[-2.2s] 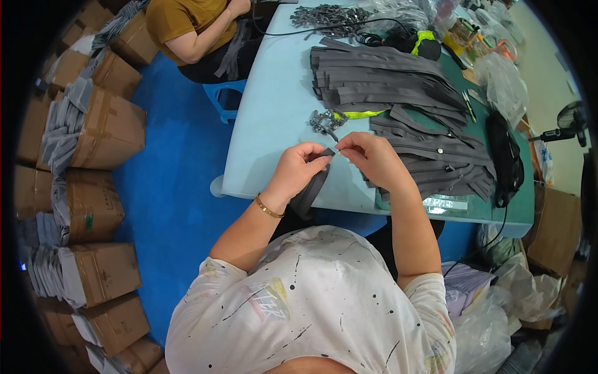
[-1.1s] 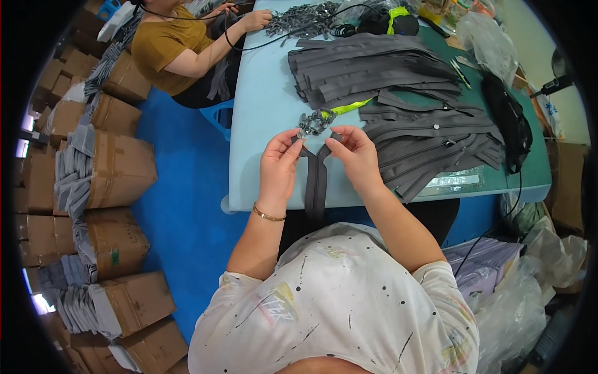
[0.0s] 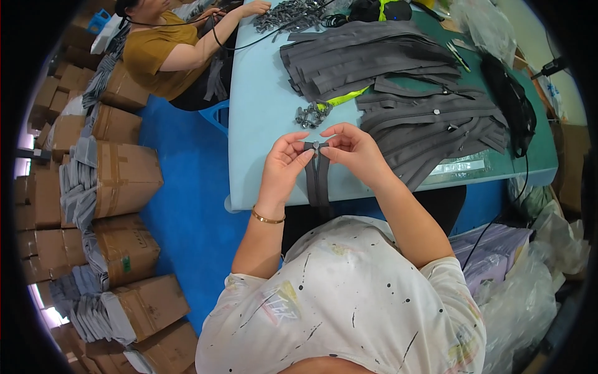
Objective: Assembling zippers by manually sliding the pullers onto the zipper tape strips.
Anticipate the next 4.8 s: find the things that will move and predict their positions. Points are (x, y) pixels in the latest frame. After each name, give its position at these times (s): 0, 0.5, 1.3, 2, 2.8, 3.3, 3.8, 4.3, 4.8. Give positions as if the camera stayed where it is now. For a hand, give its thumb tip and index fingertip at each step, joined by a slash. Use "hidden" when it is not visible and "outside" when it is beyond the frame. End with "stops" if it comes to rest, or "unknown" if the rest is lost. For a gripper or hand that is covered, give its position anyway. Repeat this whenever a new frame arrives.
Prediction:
grey zipper tape: (318, 182) (319, 182) (320, 184) (321, 187) (323, 189) (344, 187) (391, 189) (471, 105) (452, 96)
metal zipper slider: (316, 147) (321, 147) (324, 150) (326, 152) (326, 156) hidden hidden hidden hidden
left hand: (310, 151)/(309, 138) (315, 152)/(317, 148) (325, 159)/(329, 161) (330, 163)/(332, 161) (326, 166)/(329, 165) (345, 168)/(334, 144) (399, 185)/(396, 180) (442, 109)/(436, 99) (405, 66)/(402, 61)
right hand: (324, 151)/(322, 137) (329, 153)/(321, 140) (333, 156)/(325, 146) (334, 155)/(331, 148) (336, 161)/(334, 154) (348, 160)/(347, 156) (404, 181)/(404, 178) (506, 112)/(506, 110) (496, 117)/(501, 110)

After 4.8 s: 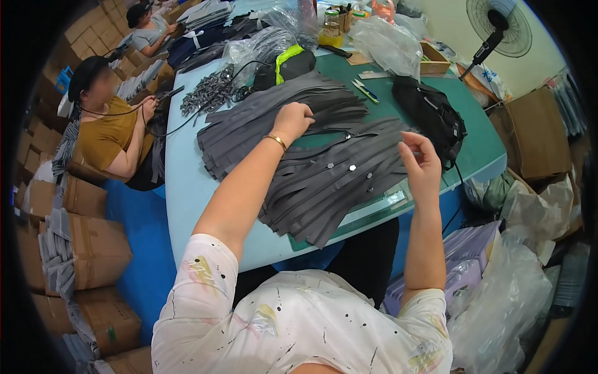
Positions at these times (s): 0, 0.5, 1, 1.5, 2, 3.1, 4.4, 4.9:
bunch of grey zipper tapes: (306, 114) (256, 117) (193, 251) (230, 261) (229, 265) (220, 238) (228, 241) (223, 238)
metal zipper slider: hidden hidden hidden hidden hidden (230, 206) (241, 221) (234, 218)
left hand: (311, 122)/(307, 117) (250, 105)/(245, 99) (187, 236)/(206, 219) (225, 244)/(234, 234) (233, 255)/(226, 247) (224, 216)/(226, 212) (234, 226)/(237, 222) (227, 222)/(227, 215)
right hand: (401, 146)/(405, 136) (302, 124)/(285, 121) (209, 279)/(204, 267) (233, 235)/(229, 227) (242, 235)/(237, 230) (241, 206)/(237, 203) (245, 223)/(241, 218) (240, 223)/(240, 210)

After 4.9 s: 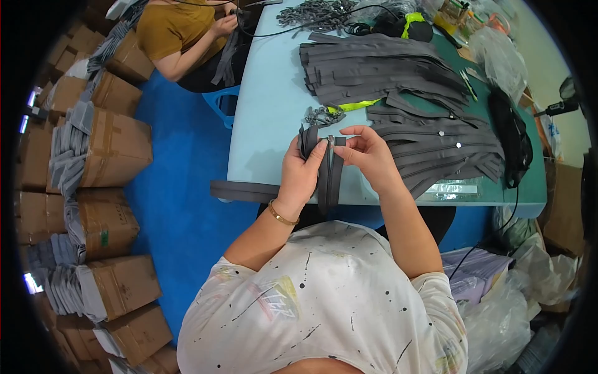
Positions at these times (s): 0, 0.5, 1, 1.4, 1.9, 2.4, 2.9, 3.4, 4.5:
bunch of grey zipper tapes: (307, 159) (302, 157) (308, 167) (309, 162) (316, 159) (323, 164) (333, 167) (337, 176) (332, 196)
grey zipper tape: (329, 180) (329, 182) (331, 188) (335, 184) (332, 185) (338, 185) (341, 189) (341, 192) (338, 200)
metal zipper slider: (331, 141) (328, 141) (334, 154) (337, 150) (339, 152) (344, 151) (349, 154) (352, 159) hidden
left hand: (322, 143)/(320, 135) (320, 141)/(324, 132) (325, 155)/(330, 146) (330, 159)/(327, 154) (332, 157)/(331, 153) (339, 163)/(337, 163) (345, 171)/(345, 167) (347, 171)/(345, 169) (343, 176)/(342, 175)
right hand: (338, 150)/(339, 135) (338, 146)/(337, 145) (340, 161)/(342, 163) (344, 159)/(344, 151) (343, 159)/(340, 145) (347, 158)/(343, 143) (353, 160)/(349, 151) (354, 165)/(354, 159) (349, 171)/(351, 166)

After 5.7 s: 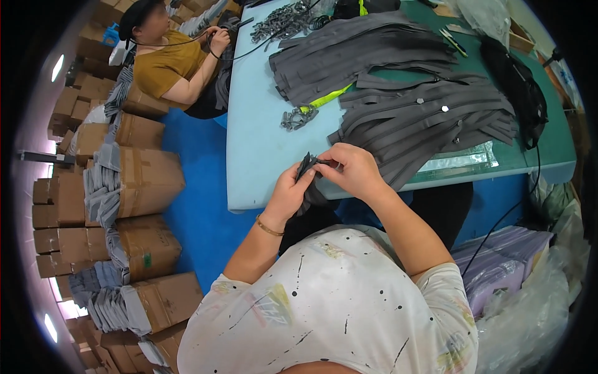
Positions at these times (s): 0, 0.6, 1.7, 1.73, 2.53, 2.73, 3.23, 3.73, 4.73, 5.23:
bunch of grey zipper tapes: (306, 182) (323, 184) (294, 178) (293, 179) (297, 193) (280, 187) (288, 177) (291, 183) stops
grey zipper tape: (316, 194) (331, 202) hidden hidden hidden hidden hidden hidden hidden hidden
grey zipper tape: hidden hidden hidden hidden hidden (286, 177) (299, 174) (302, 181) stops
metal zipper slider: hidden hidden hidden hidden hidden hidden (303, 112) (303, 143) (306, 150) (302, 148)
left hand: (312, 168)/(318, 169) (342, 187)/(339, 174) (302, 163)/(315, 154) (303, 162)/(315, 155) (298, 184)/(294, 179) (283, 171)/(282, 165) (289, 149)/(295, 146) (299, 153)/(302, 150) (301, 160)/(303, 156) (298, 158)/(299, 152)
right hand: (321, 168)/(324, 161) (343, 181)/(341, 175) (297, 148)/(298, 139) (298, 148)/(299, 139) (309, 165)/(308, 167) (311, 135)/(313, 134) (315, 112)/(311, 107) (311, 144)/(307, 138) (312, 148)/(308, 144) (310, 148)/(305, 145)

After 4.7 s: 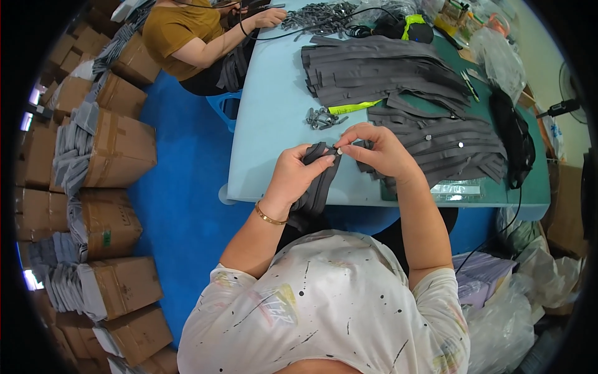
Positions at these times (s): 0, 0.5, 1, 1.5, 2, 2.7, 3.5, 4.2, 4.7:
bunch of grey zipper tapes: (311, 185) (312, 183) (309, 177) (310, 176) (309, 179) (313, 177) (294, 175) (297, 184) (298, 186)
metal zipper slider: (338, 151) (334, 148) (321, 136) (319, 136) (323, 139) (329, 146) (313, 141) (319, 151) (320, 156)
left hand: (331, 159)/(330, 155) (327, 156)/(326, 151) (317, 149)/(314, 143) (316, 146)/(313, 142) (319, 150)/(314, 147) (325, 160)/(322, 153) (304, 146)/(306, 134) (312, 150)/(315, 142) (314, 156)/(316, 148)
right hand: (346, 150)/(341, 145) (343, 149)/(338, 145) (331, 142)/(328, 136) (329, 141)/(325, 134) (334, 143)/(327, 137) (337, 154)/(333, 146) (324, 149)/(321, 133) (326, 156)/(325, 152) (328, 159)/(328, 157)

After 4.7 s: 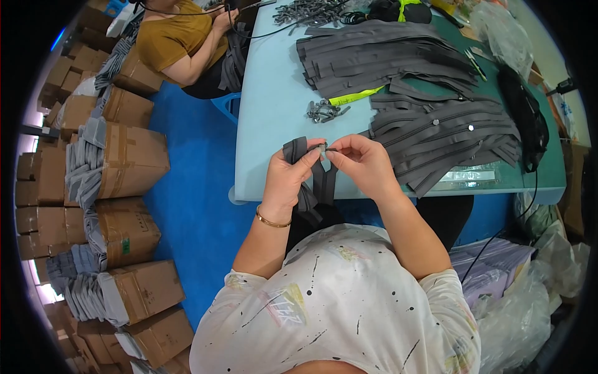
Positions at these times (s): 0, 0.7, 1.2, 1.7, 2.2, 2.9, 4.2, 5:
bunch of grey zipper tapes: (303, 182) (306, 181) (311, 180) (311, 177) (322, 178) (332, 182) (350, 161) (313, 183)
grey zipper tape: (324, 182) (330, 185) (334, 182) (334, 180) (332, 182) (336, 188) (445, 123) hidden
metal zipper slider: (323, 150) (334, 153) (338, 150) (338, 149) (339, 149) hidden hidden hidden
left hand: (317, 150)/(319, 142) (326, 159)/(321, 153) (332, 158)/(326, 153) (333, 155)/(329, 152) (338, 159)/(339, 159) (342, 166)/(342, 166) (376, 126)/(374, 122) (312, 177)/(312, 168)
right hand: (331, 153)/(332, 150) (342, 161)/(336, 143) (344, 158)/(338, 143) (344, 157)/(338, 140) (346, 157)/(339, 141) (346, 157)/(345, 146) (508, 100)/(521, 98) (331, 162)/(326, 162)

